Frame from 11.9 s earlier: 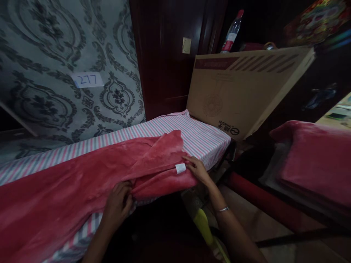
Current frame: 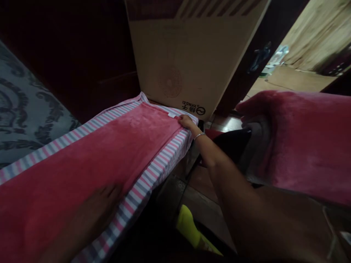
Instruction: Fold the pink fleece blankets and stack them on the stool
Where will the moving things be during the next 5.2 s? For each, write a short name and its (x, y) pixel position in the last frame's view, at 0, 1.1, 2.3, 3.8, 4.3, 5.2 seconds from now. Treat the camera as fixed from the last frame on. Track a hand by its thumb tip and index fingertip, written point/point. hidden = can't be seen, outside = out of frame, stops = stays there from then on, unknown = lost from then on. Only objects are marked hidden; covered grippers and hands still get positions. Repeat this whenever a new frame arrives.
pink fleece blanket: (82, 172) (71, 187) (102, 164) (108, 169) (94, 185) (77, 199)
left hand: (115, 202)/(123, 190) (127, 162)/(126, 149) (76, 132)/(73, 136) (85, 137)/(85, 141) (88, 171)/(92, 159) unknown
right hand: (179, 122)/(178, 121) (157, 125)/(156, 120) (149, 99)/(151, 98) (156, 119)/(155, 114) unknown

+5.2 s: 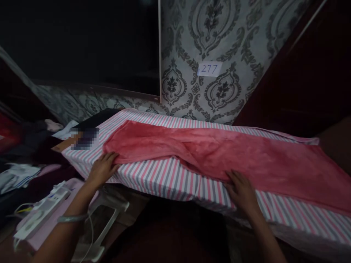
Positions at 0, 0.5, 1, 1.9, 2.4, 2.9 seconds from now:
pink fleece blanket: (219, 153) (222, 152) (219, 153) (209, 154) (212, 156) (196, 155)
left hand: (118, 163)/(118, 155) (111, 149)/(111, 144) (109, 142)/(111, 139) (95, 165)/(98, 157) (92, 167)/(99, 158) (86, 161)/(90, 161)
right hand: (227, 182)/(225, 172) (224, 176)/(216, 165) (199, 167)/(189, 163) (200, 178)/(188, 171) (203, 179)/(190, 172) (201, 184)/(192, 178)

